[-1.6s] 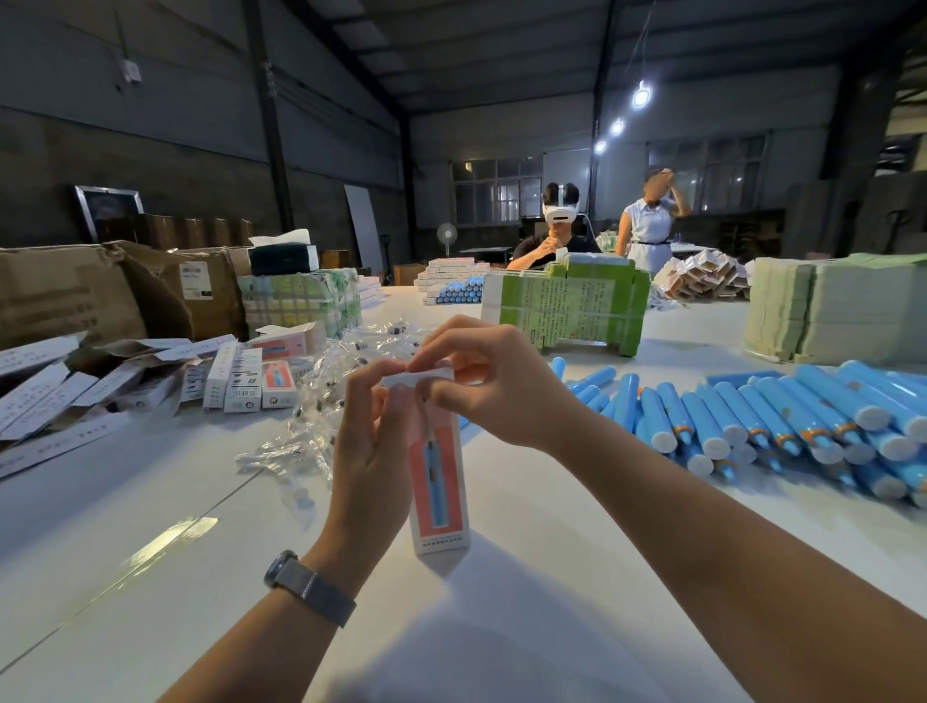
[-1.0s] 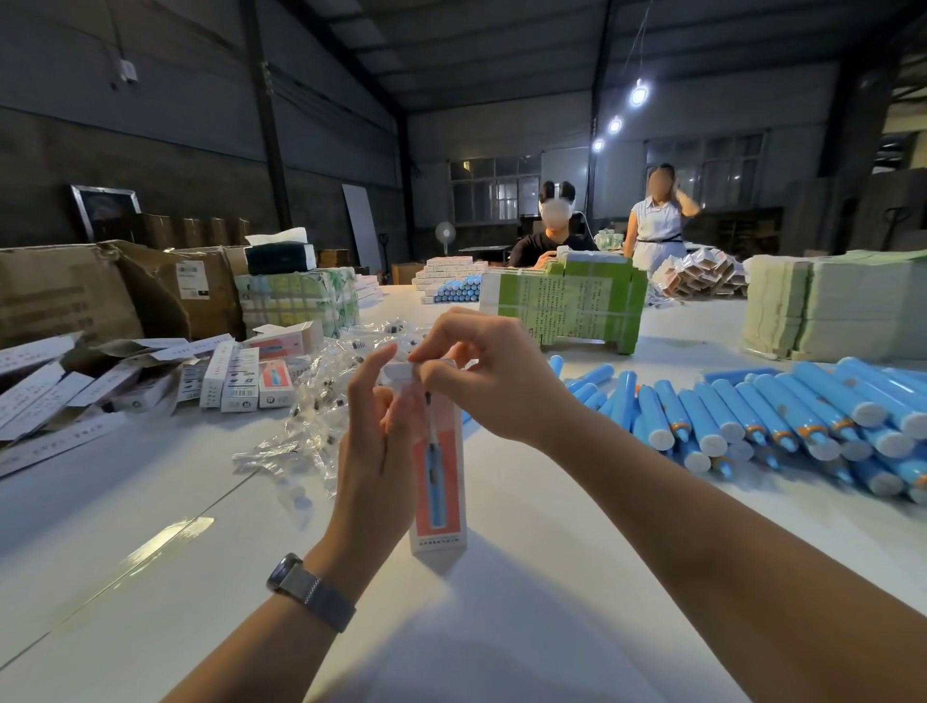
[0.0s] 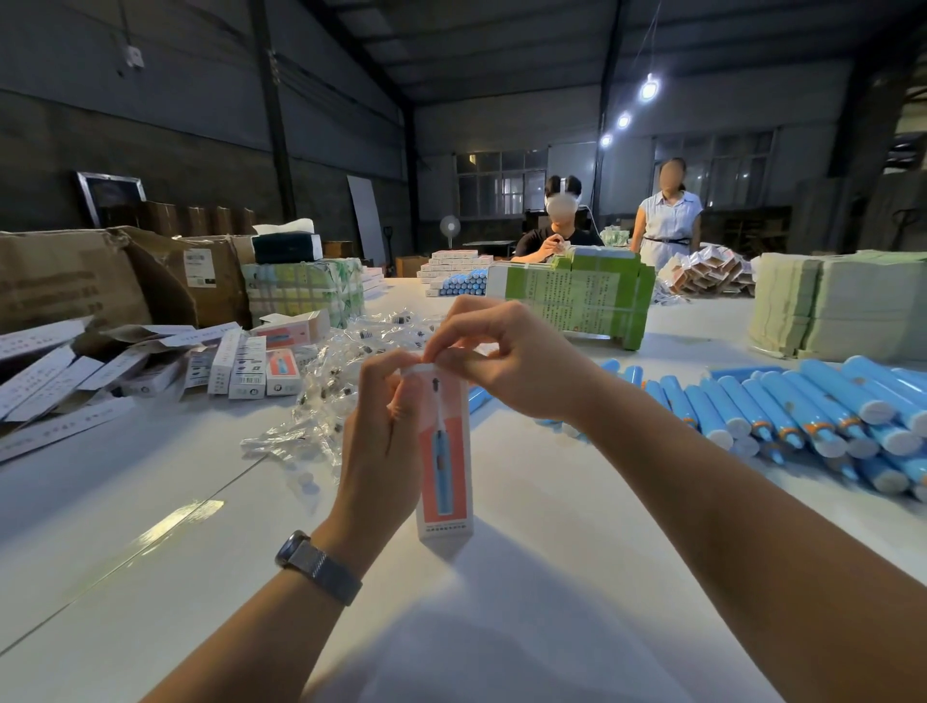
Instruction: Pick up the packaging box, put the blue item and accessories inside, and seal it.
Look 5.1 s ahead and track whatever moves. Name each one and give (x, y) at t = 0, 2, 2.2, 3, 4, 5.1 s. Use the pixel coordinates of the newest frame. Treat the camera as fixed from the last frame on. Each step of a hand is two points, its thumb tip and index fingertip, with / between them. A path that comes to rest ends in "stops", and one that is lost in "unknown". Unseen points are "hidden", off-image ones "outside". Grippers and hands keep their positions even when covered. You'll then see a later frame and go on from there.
white and pink toothbrush box: (443, 454) outside outside hidden hidden hidden
white and pink toothbrush box: (225, 361) hidden hidden (223, 352) (196, 384) (510, 388)
white and pink toothbrush box: (249, 367) hidden hidden hidden (263, 424) (270, 435)
white and pink toothbrush box: (282, 371) (282, 371) (282, 371) (282, 371) (299, 399) (319, 401)

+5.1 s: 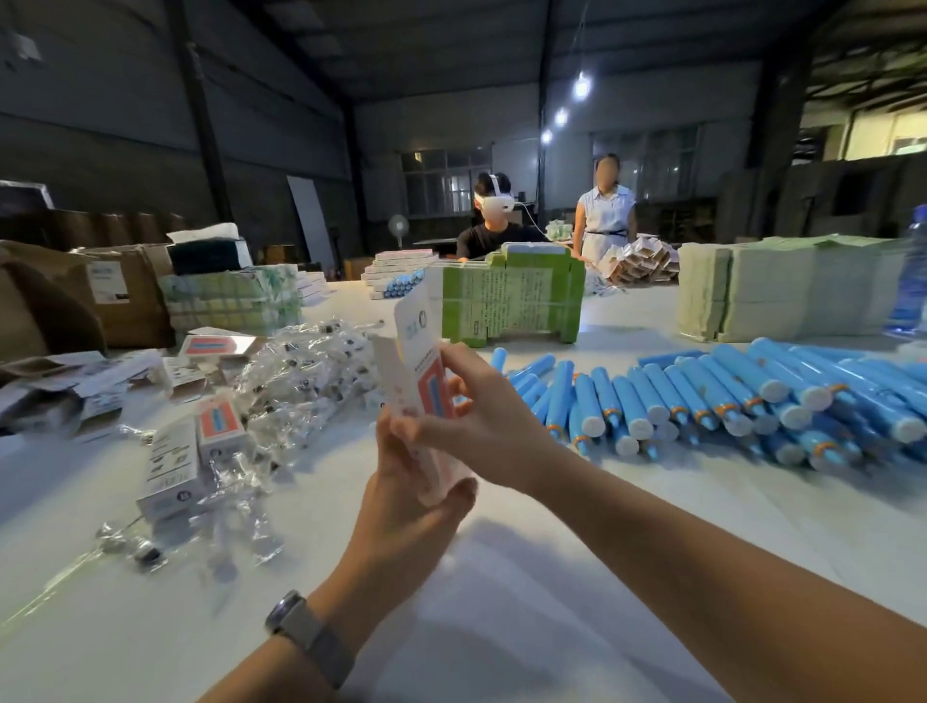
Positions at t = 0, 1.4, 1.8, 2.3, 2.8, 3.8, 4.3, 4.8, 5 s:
white and pink toothbrush box: (422, 399) (445, 430) (418, 451) (427, 441) (421, 439) (218, 356) (394, 436) (389, 424) (385, 429)
blue electric toothbrush handle: (588, 404) (577, 378) (503, 279) (486, 255) (437, 328) hidden hidden hidden hidden
brush head in clear wrapper: hidden hidden hidden hidden hidden hidden (456, 296) (385, 343) (387, 386)
left hand: (471, 476)/(436, 408) (475, 462)/(430, 423) (427, 454)/(409, 412) (446, 455)/(420, 414) (436, 453)/(411, 408) (241, 384)/(171, 359) (425, 446)/(392, 389) (411, 455)/(394, 411) (403, 455)/(399, 401)
right hand: (392, 418)/(403, 372) (569, 414)/(591, 375) (496, 270)/(502, 249) (450, 282)/(529, 132) (415, 345)/(445, 273) (278, 508)/(275, 497) (455, 303)/(467, 240) (391, 345)/(391, 306) (394, 354)/(399, 361)

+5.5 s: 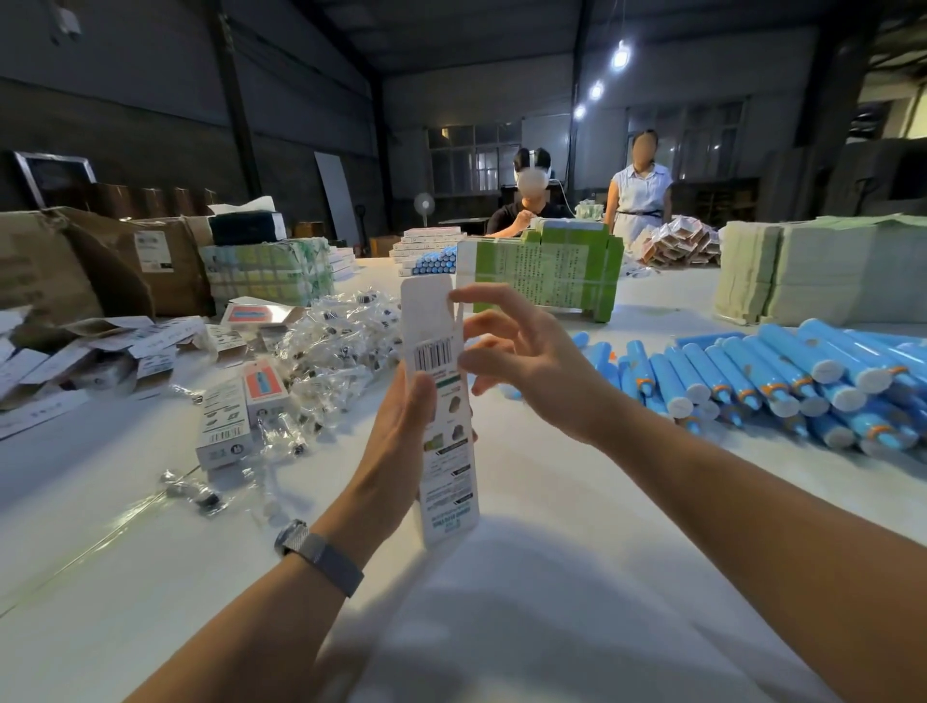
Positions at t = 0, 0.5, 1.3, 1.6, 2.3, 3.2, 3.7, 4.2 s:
white and pink toothbrush box: (443, 428) (437, 427) (451, 433) (451, 435) (452, 439) stops
left hand: (449, 374)/(461, 358) (407, 356)/(398, 331) (428, 354)/(432, 341) (426, 351)/(409, 327) (416, 345)/(422, 346) (431, 354)/(430, 317) (435, 356)/(436, 326) (436, 356)/(434, 339)
right hand: (459, 351)/(447, 302) (447, 353)/(455, 303) (456, 348)/(458, 331) (450, 348)/(471, 303) (451, 345)/(444, 338) (455, 330)/(451, 332) (453, 331)/(444, 326) (445, 336)/(449, 340)

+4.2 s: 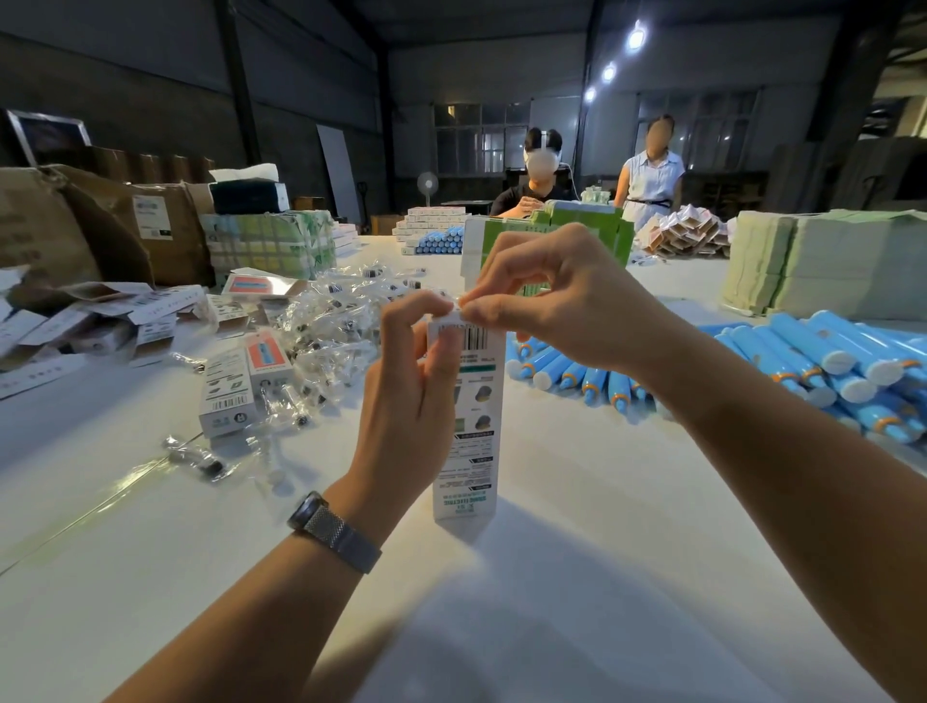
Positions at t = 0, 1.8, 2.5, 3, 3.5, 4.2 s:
white and pink toothbrush box: (227, 390) (227, 390) (227, 390) (227, 390) (211, 388) (181, 386)

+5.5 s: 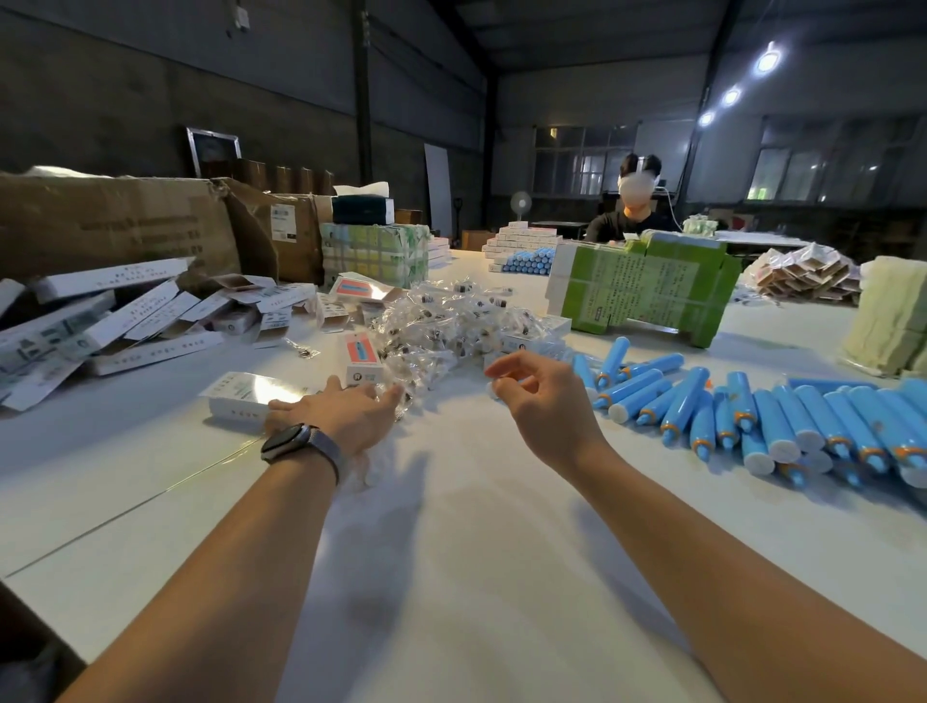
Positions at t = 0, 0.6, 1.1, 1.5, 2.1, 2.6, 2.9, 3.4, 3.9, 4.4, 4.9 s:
white and pink toothbrush box: (256, 399) (340, 381) (396, 323) (557, 377) (605, 417) (628, 419) (631, 418) (612, 413) (612, 415) (552, 388) (427, 301)
blue electric toothbrush handle: hidden hidden hidden (762, 415) (750, 418) (762, 437) (737, 351) (707, 238) (664, 252) hidden hidden
left hand: (396, 382)/(372, 391) (389, 402)/(386, 404) (423, 349)/(394, 314) (561, 423)/(552, 363) (605, 439)/(603, 409) (611, 437)/(607, 403) (606, 434)/(611, 403) (596, 426)/(608, 386) (595, 425)/(605, 397) (554, 395)/(548, 369) (455, 316)/(419, 301)
right hand: (494, 380)/(484, 379) (497, 387)/(482, 386) (520, 356)/(518, 340) (518, 362)/(551, 321) (737, 419)/(736, 396) (773, 462)/(778, 433) (728, 365)/(742, 354) (681, 247)/(664, 244) (615, 306)/(705, 153) (610, 304)/(598, 288) (434, 433)/(435, 420)

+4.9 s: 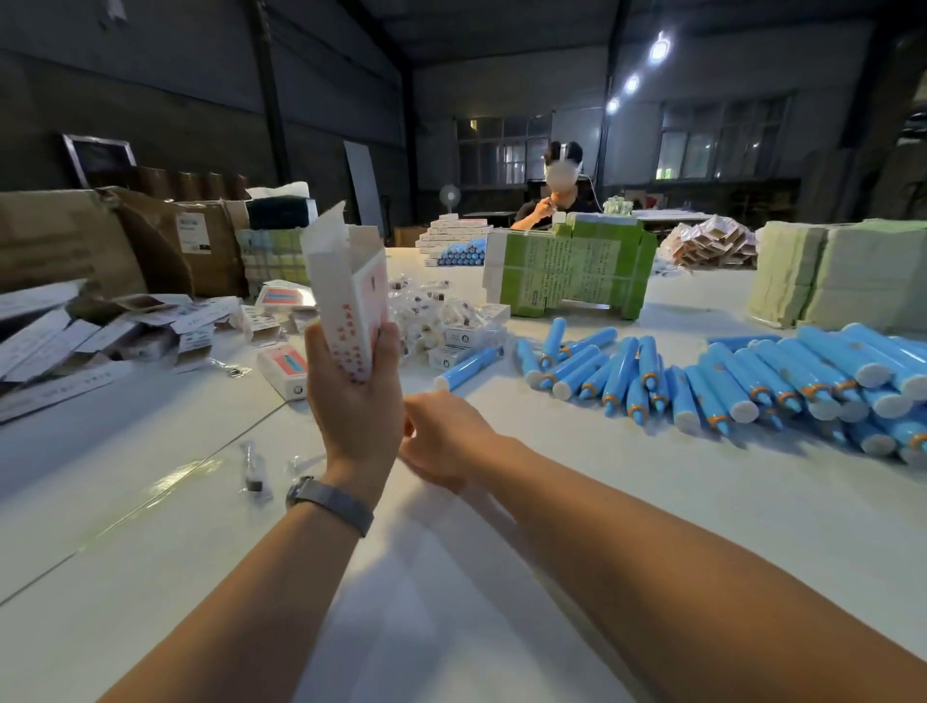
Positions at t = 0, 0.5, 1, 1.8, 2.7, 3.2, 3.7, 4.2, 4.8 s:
white and pink toothbrush box: (352, 302) (478, 350) (477, 369) (484, 401) (499, 408) (505, 411) (507, 415) (509, 422) (508, 424)
brush head in clear wrapper: hidden (546, 270) (521, 287) hidden hidden hidden hidden hidden hidden
left hand: (390, 314)/(349, 303) (501, 391)/(477, 365) (502, 403)/(484, 359) (511, 383)/(477, 343) (487, 357)/(478, 310) (490, 361)/(483, 319) (493, 360)/(483, 323) (500, 366)/(484, 332) (491, 337)/(489, 331)
right hand: (384, 438)/(384, 425) (591, 250)/(567, 243) (525, 267)/(519, 240) (513, 313)/(493, 294) (504, 358)/(519, 314) (502, 360)/(539, 295) (512, 328)/(507, 326) (504, 335)/(507, 329) (505, 333)/(505, 330)

